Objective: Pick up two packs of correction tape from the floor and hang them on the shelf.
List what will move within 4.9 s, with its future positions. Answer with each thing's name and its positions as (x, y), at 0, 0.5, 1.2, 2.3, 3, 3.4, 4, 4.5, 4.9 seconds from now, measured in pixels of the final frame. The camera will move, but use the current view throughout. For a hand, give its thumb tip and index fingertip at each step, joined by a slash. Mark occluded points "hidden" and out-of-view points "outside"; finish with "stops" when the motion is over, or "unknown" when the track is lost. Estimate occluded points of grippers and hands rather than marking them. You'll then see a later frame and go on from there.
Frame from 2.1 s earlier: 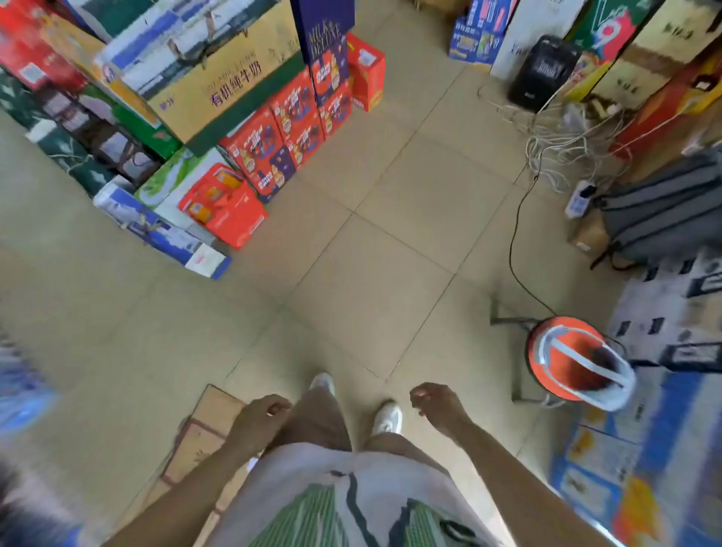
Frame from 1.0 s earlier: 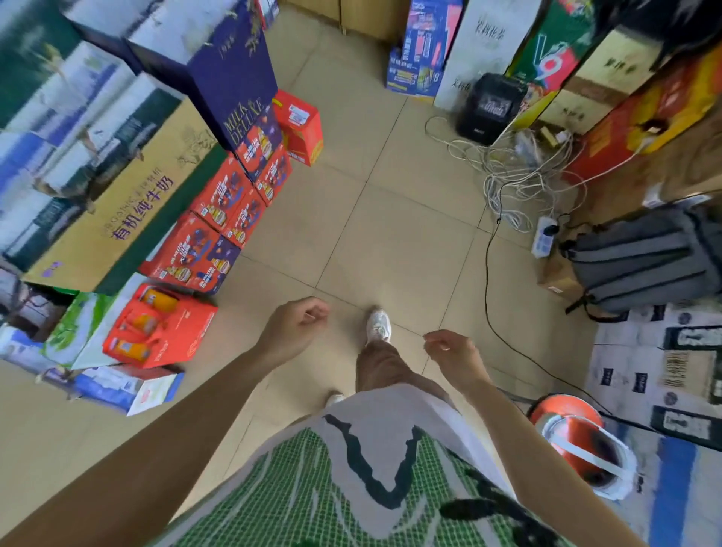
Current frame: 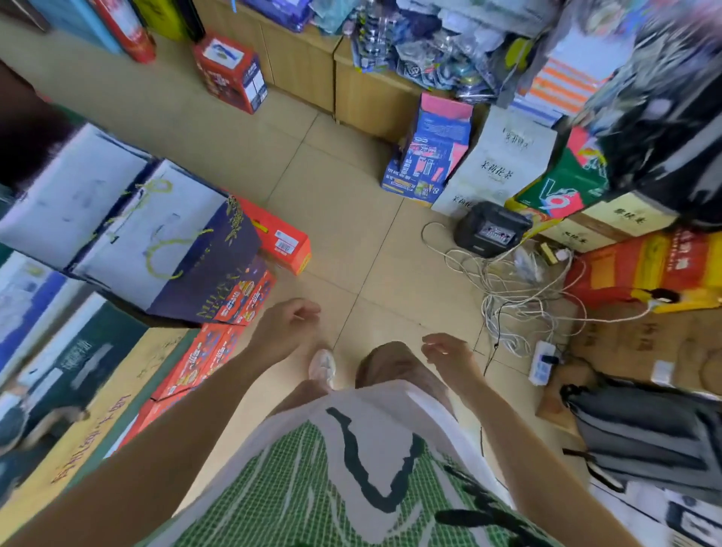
blue correction tape pack: hidden hidden hidden hidden hidden (396, 32) outside outside outside
blue correction tape pack: hidden (379, 32) (379, 32) (379, 32) (384, 34) (384, 27) outside outside outside
left hand: (318, 320)/(322, 317) (345, 183)/(340, 184) (314, 28)/(315, 27) outside (378, 22)/(375, 13) (383, 12)/(379, 7) outside outside outside
right hand: (426, 352)/(420, 345) (439, 191)/(435, 185) (400, 36)/(398, 37) (392, 1)/(392, 10) (387, 35)/(394, 48) (392, 35)/(394, 42) (403, 2)/(402, 1) outside outside

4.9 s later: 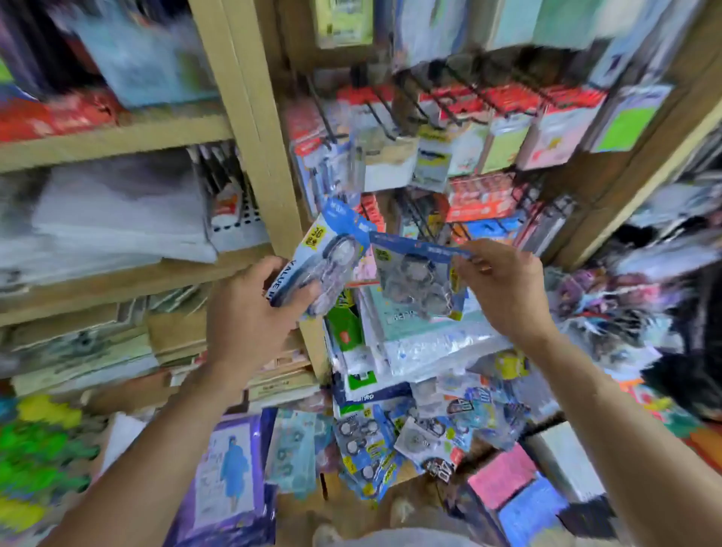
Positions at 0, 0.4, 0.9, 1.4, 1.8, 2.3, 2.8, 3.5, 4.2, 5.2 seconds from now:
blue correction tape pack: (417, 277) (461, 77) outside outside outside outside outside outside stops
blue correction tape pack: (324, 259) outside outside hidden outside outside outside outside outside outside
left hand: (316, 283)/(293, 274) (262, 37)/(223, 28) outside unknown
right hand: (459, 257)/(459, 260) (535, 10)/(532, 12) outside outside outside outside outside outside outside outside

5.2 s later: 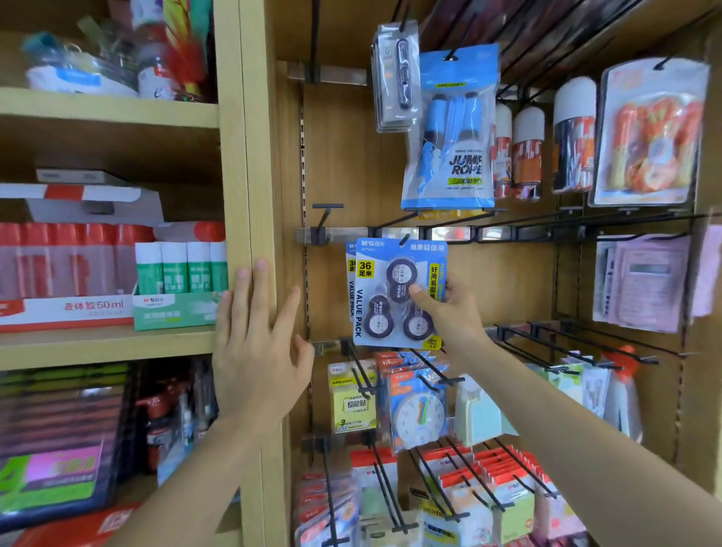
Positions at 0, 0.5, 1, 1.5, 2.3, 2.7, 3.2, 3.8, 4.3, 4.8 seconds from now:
blue correction tape pack: (399, 293) (396, 289) (377, 284) (375, 287) (386, 305) stops
left hand: (292, 329)/(287, 284) (289, 332)/(287, 290) (287, 332)/(287, 297) (288, 336)/(286, 296) outside outside outside outside outside outside
right hand: (410, 288)/(417, 281) (384, 337)/(381, 270) (386, 296)/(377, 249) (369, 309)/(371, 276) outside outside outside outside outside outside

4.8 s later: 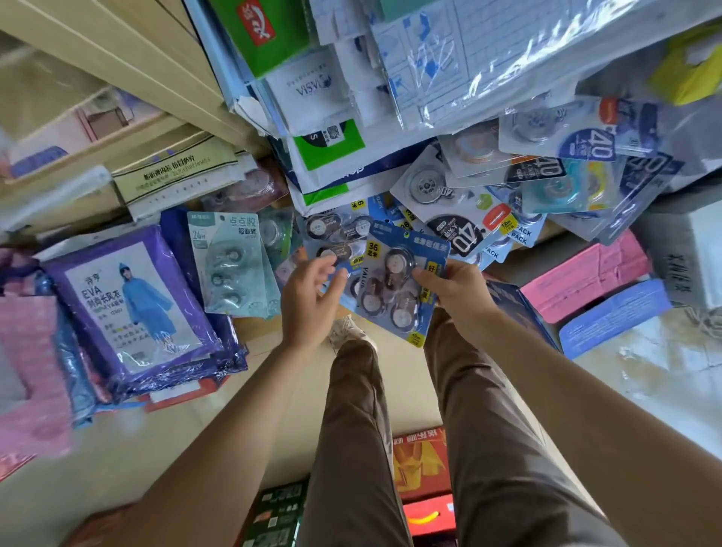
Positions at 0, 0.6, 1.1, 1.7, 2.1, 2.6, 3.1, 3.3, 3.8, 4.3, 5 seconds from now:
blue correction tape pack: (394, 282) (453, 294) (451, 290) (532, 308) hidden hidden hidden hidden hidden hidden hidden
blue correction tape pack: (338, 231) (365, 249) (364, 257) (288, 285) hidden hidden hidden hidden hidden hidden hidden
left hand: (344, 271)/(336, 260) (362, 255)/(336, 217) (361, 267)/(324, 233) (299, 295)/(249, 294) unknown
right hand: (415, 272)/(413, 270) (465, 276)/(473, 293) (464, 277)/(473, 293) (552, 277)/(548, 298) unknown

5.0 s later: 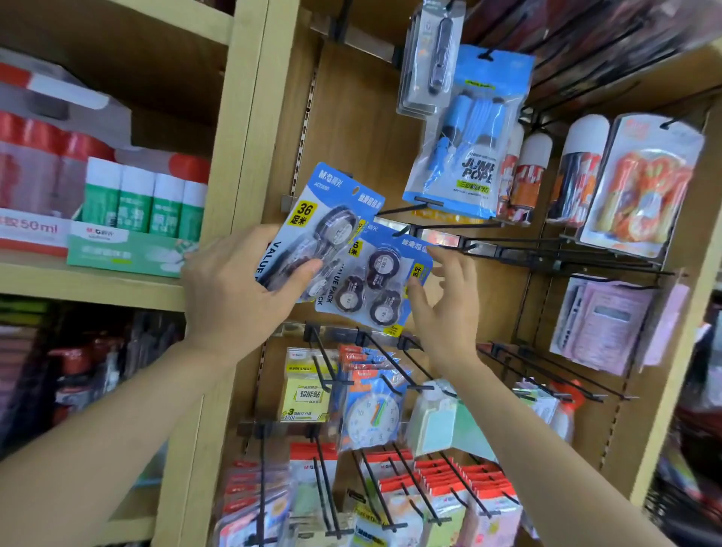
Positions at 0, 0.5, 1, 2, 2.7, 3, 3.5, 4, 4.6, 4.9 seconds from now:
blue correction tape pack: (378, 280) (374, 272) (335, 274) (335, 274) (335, 274) (335, 274) hidden hidden hidden hidden
blue correction tape pack: (319, 233) (320, 237) (331, 239) (387, 279) (387, 277) (387, 282) (356, 270) (371, 279) (373, 352) (373, 352)
left hand: (315, 252)/(285, 237) (313, 254)/(283, 238) (318, 258)/(284, 241) (274, 270)/(275, 240) (272, 272)/(270, 255) (271, 274)/(269, 260) (269, 275)/(269, 265) (271, 279)/(272, 270) outside outside
right hand: (413, 276)/(425, 250) (354, 309)/(362, 253) (360, 282)/(363, 261) (409, 280)/(408, 270) (402, 276)/(424, 265) (376, 307)/(423, 249) (345, 304)/(361, 251) (351, 316)/(356, 306) outside outside

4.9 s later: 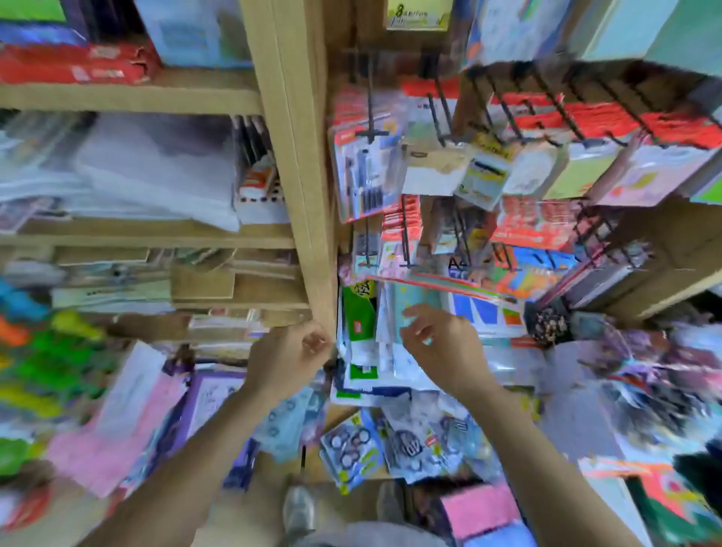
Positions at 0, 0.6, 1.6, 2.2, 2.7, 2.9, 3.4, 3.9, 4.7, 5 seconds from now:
blue correction tape pack: (352, 448) (352, 448) (322, 432) (303, 458) (312, 443) (321, 426) (344, 324) (353, 48) hidden hidden
blue correction tape pack: hidden hidden (354, 449) (350, 449) (365, 460) (377, 445) (404, 353) (497, 158) outside outside
left hand: (327, 342)/(323, 340) (324, 475)/(321, 476) (323, 445)/(302, 436) (302, 474)/(287, 464) (310, 452)/(296, 442) (317, 437)/(302, 427) (328, 349)/(315, 331) (321, 138)/(286, 111) unknown
right hand: (406, 331)/(403, 318) (400, 457)/(398, 452) (388, 469)/(394, 445) (348, 463)/(346, 478) (368, 480)/(372, 481) (379, 466)/(384, 458) (419, 374)/(439, 382) (526, 201)/(542, 197) outside outside

